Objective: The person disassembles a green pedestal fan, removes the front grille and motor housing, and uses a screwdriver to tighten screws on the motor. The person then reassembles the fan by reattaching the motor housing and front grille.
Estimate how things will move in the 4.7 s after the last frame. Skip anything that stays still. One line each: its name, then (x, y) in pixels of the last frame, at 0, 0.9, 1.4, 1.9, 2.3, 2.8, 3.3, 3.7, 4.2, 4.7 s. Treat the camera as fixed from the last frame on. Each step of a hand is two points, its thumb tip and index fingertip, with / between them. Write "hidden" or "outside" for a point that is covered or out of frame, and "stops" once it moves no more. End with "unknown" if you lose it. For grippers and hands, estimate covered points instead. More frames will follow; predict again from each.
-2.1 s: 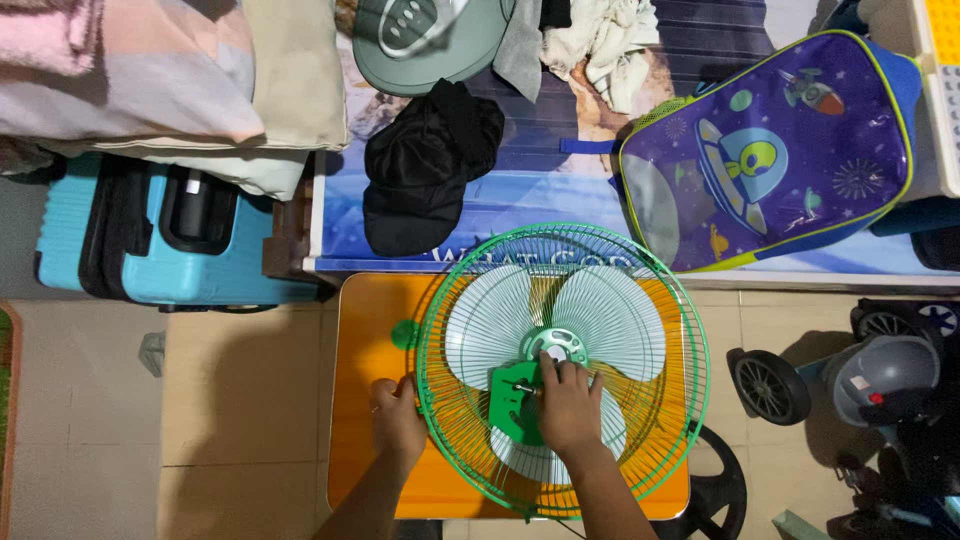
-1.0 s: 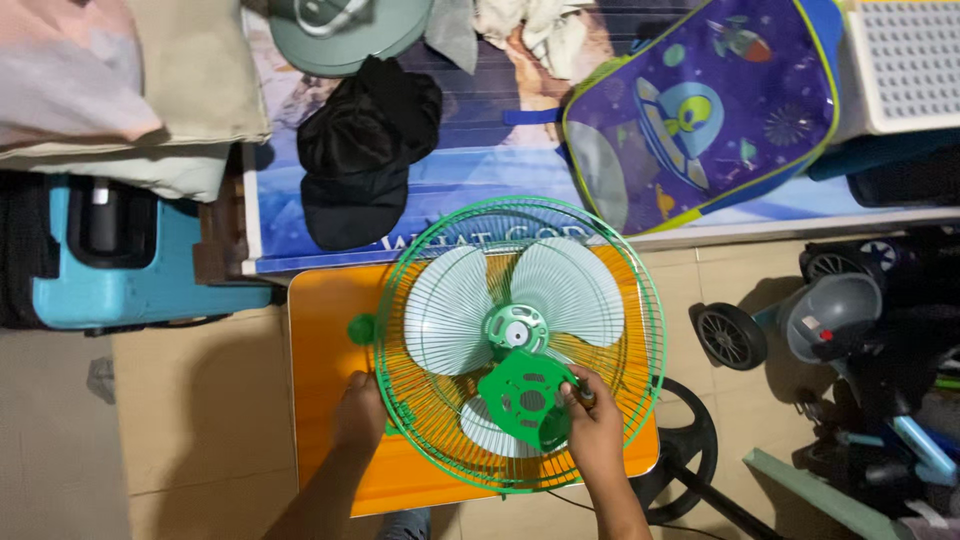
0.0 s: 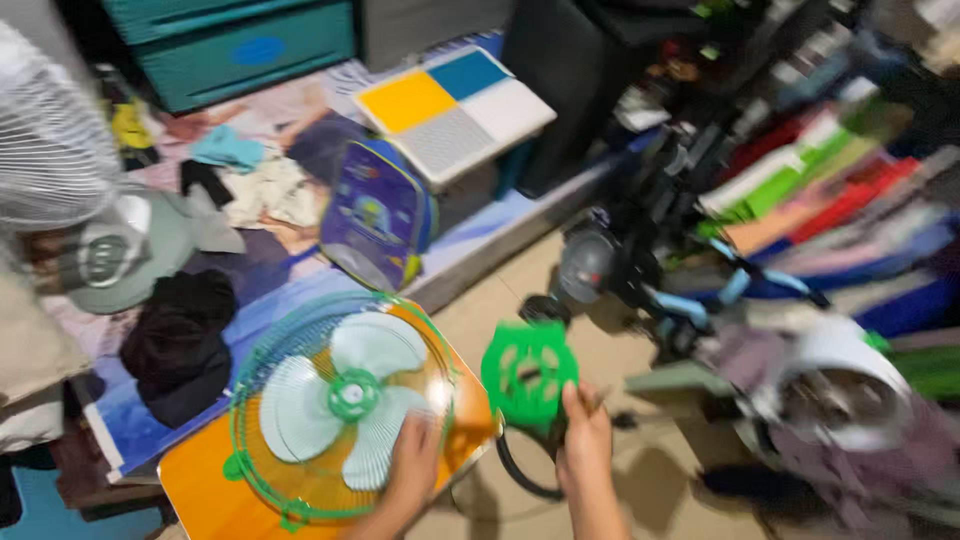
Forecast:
green plastic motor cover: (530, 374) (844, 465) (802, 517) (850, 466) (825, 478) (836, 447) (841, 436) (843, 433) (845, 439) (863, 436)
screwdriver with amber and black handle: (591, 399) outside outside outside outside (930, 499) (935, 485) (926, 484) (927, 504) (936, 501)
left hand: (435, 424)/(429, 425) (733, 427)/(744, 418) (779, 478)/(772, 455) (785, 467)/(791, 483) (758, 449)/(758, 429) (784, 425)/(784, 436) (787, 421)/(786, 422) (790, 418)/(783, 411) (791, 421)/(782, 412) (799, 424)/(793, 406)
right hand: (572, 393)/(571, 384) (924, 533)/(903, 504) (856, 538)/(845, 512) (899, 530)/(893, 507) (878, 512)/(881, 488) (904, 470)/(896, 445) (900, 458)/(901, 436) (896, 462)/(929, 446) (895, 475)/(935, 457) (904, 475)/(935, 465)

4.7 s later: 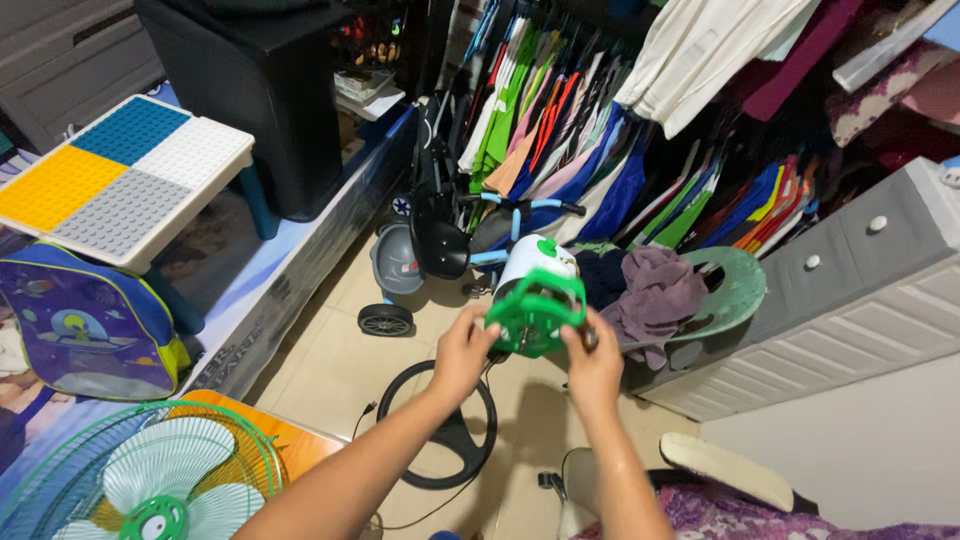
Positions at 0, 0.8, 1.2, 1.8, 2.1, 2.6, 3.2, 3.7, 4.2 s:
green plastic motor cover: (535, 315) (550, 365) (534, 336) (528, 311) (530, 307) (537, 303) (543, 299) stops
screwdriver with amber and black handle: (588, 336) (595, 402) (590, 362) (586, 336) (587, 332) (594, 332) (594, 330) (586, 328) hidden
left hand: (495, 331)/(490, 318) (494, 369)/(493, 350) (495, 351)/(486, 344) (490, 314)/(485, 310) (496, 310)/(483, 306) (502, 306)/(489, 300) (509, 301)/(495, 292) (507, 301)/(503, 271) (508, 304)/(502, 272)
right hand: (565, 329)/(581, 309) (571, 379)/(578, 368) (568, 346)/(579, 330) (562, 327)/(578, 305) (563, 321)/(579, 298) (570, 320)/(584, 301) (573, 319)/(583, 309) (565, 318)/(577, 295) (548, 330)/(574, 290)

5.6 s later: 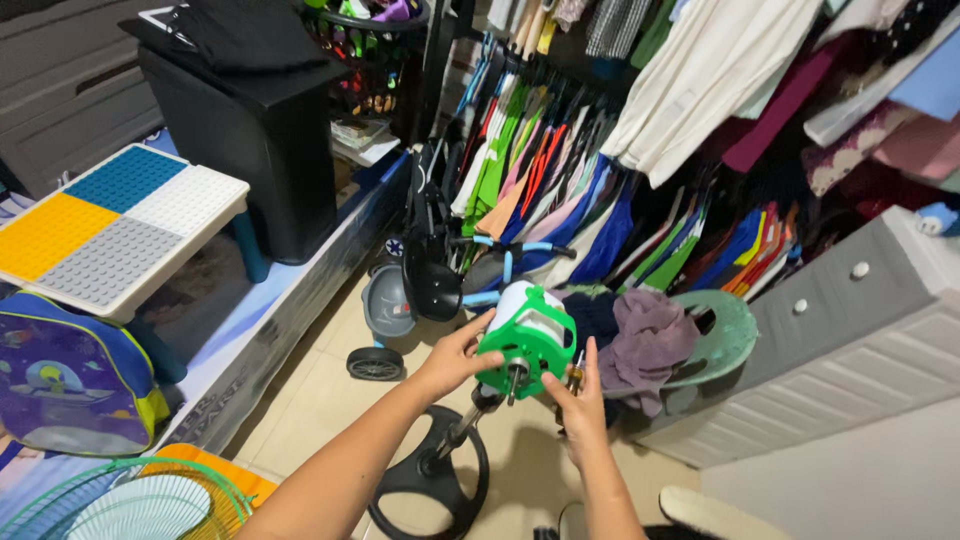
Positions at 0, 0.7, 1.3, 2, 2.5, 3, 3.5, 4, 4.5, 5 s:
screwdriver with amber and black handle: (576, 375) (577, 438) (577, 496) (504, 507) (521, 488) (487, 497) (486, 486) (515, 457) (531, 446) (546, 414)
small metal screws: hidden hidden (425, 406) (446, 451) (465, 490) (469, 437) (478, 435) (510, 409) hidden hidden
left hand: (500, 362)/(489, 314) (486, 366)/(493, 311) (390, 368)/(444, 382) (434, 491)/(461, 489) (463, 479)/(461, 494) (458, 429)/(467, 440) (466, 428)/(474, 436) (501, 404)/(511, 407) (529, 385)/(531, 393) (542, 357)/(546, 357)
right hand: (543, 379)/(589, 341) (529, 385)/(550, 336) (555, 490)/(569, 461) (449, 512)/(459, 500) (468, 495)/(475, 484) (469, 504)/(497, 474) (473, 491)/(492, 460) (504, 452)/(524, 451) (521, 453)/(541, 438) (537, 413)/(554, 399)

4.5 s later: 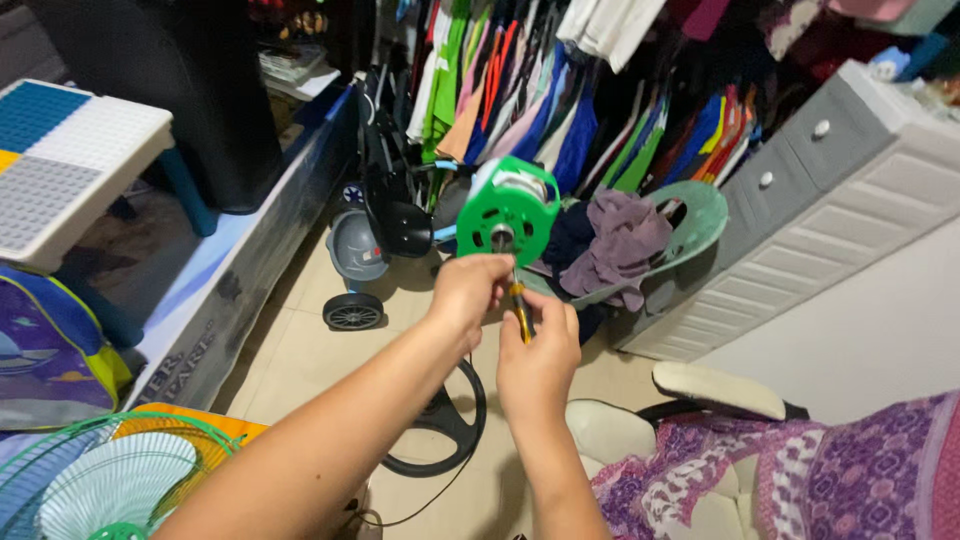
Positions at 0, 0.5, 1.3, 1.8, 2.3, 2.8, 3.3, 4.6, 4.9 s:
screwdriver with amber and black handle: (519, 305) (530, 278) (528, 271) (527, 273) (524, 264) (521, 261) (529, 263) (526, 272) (522, 274)
left hand: (509, 259)/(512, 268) (519, 231)/(523, 232) (520, 233)/(515, 241) (520, 238)/(510, 247) (512, 231)/(510, 244) (506, 235)/(498, 236) (500, 229)/(495, 222) (526, 248)/(515, 269) (527, 252)/(521, 279)
right hand: (510, 314)/(528, 295) (521, 279)/(536, 262) (520, 274)/(535, 261) (520, 276)/(533, 262) (520, 270)/(529, 252) (518, 271)/(526, 254) (520, 263)/(535, 255) (514, 283)/(540, 269) (513, 273)/(533, 272)

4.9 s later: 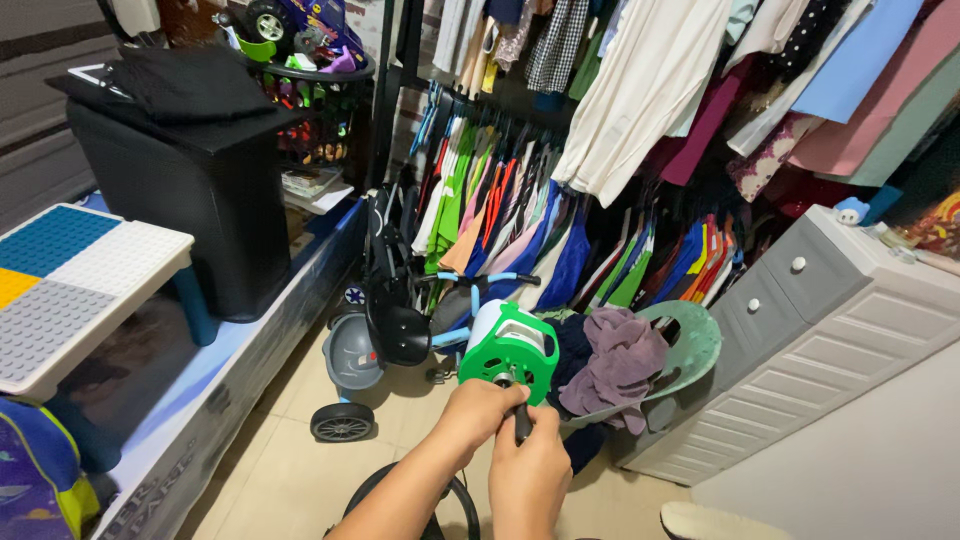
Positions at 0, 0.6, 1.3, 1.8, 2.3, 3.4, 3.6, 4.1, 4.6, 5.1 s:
screwdriver with amber and black handle: (521, 415) (520, 423) (520, 416) (522, 409) (524, 416) (533, 408) (531, 404) (533, 407) (526, 401) (522, 393)
left hand: (525, 392)/(519, 420) (522, 392)/(511, 417) (523, 386)/(522, 404) (519, 383)/(518, 408) (522, 381)/(517, 408) (518, 380)/(518, 406) (506, 375)/(502, 381) (504, 344)/(486, 296) (515, 333)/(505, 335) (515, 325)/(502, 320)
right hand: (512, 415)/(531, 413) (510, 419)/(533, 417) (511, 414)/(525, 413) (522, 416)/(533, 412) (508, 422)/(527, 409) (528, 422)/(542, 416) (528, 421)/(543, 416) (536, 420)/(547, 408) (519, 411)/(536, 407) (526, 400)/(530, 405)

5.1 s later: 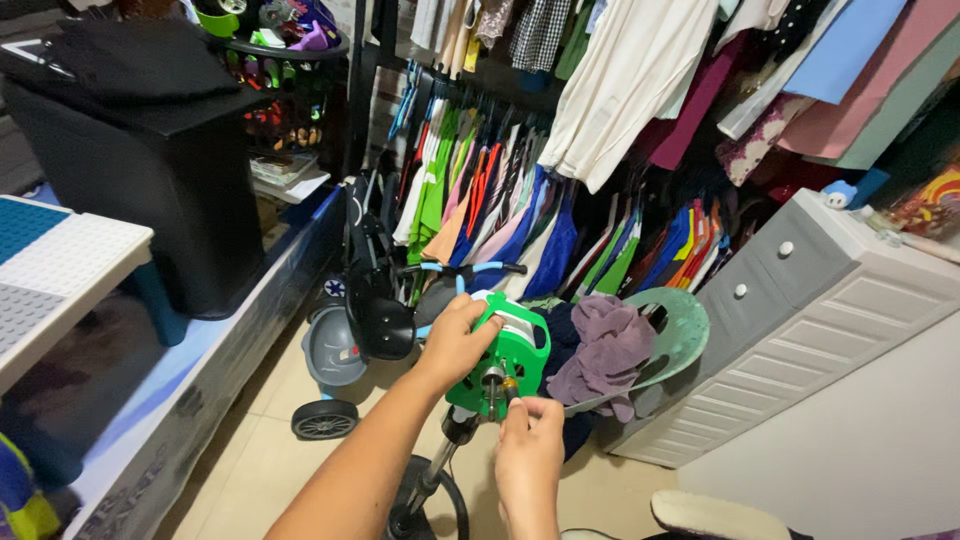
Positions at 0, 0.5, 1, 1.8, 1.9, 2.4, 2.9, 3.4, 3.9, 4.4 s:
screwdriver with amber and black handle: (511, 393) (514, 396) (511, 399) (509, 400) (506, 396) (512, 402) (511, 408) (518, 391) (525, 374) (524, 370)
left hand: (503, 322)/(490, 316) (511, 345)/(498, 309) (510, 351)/(491, 311) (506, 353)/(485, 313) (505, 353)/(484, 313) (504, 353)/(483, 311) (502, 357)/(480, 299) (469, 374)/(484, 358) (471, 370)/(463, 331) (461, 344)/(469, 330)
right hand: (516, 401)/(520, 405) (518, 403)/(523, 403) (506, 406)/(508, 413) (498, 403)/(520, 404) (500, 400)/(518, 403) (499, 395)/(524, 398) (523, 401)/(523, 400) (537, 409)/(533, 392) (513, 401)/(505, 375) (503, 387)/(505, 376)

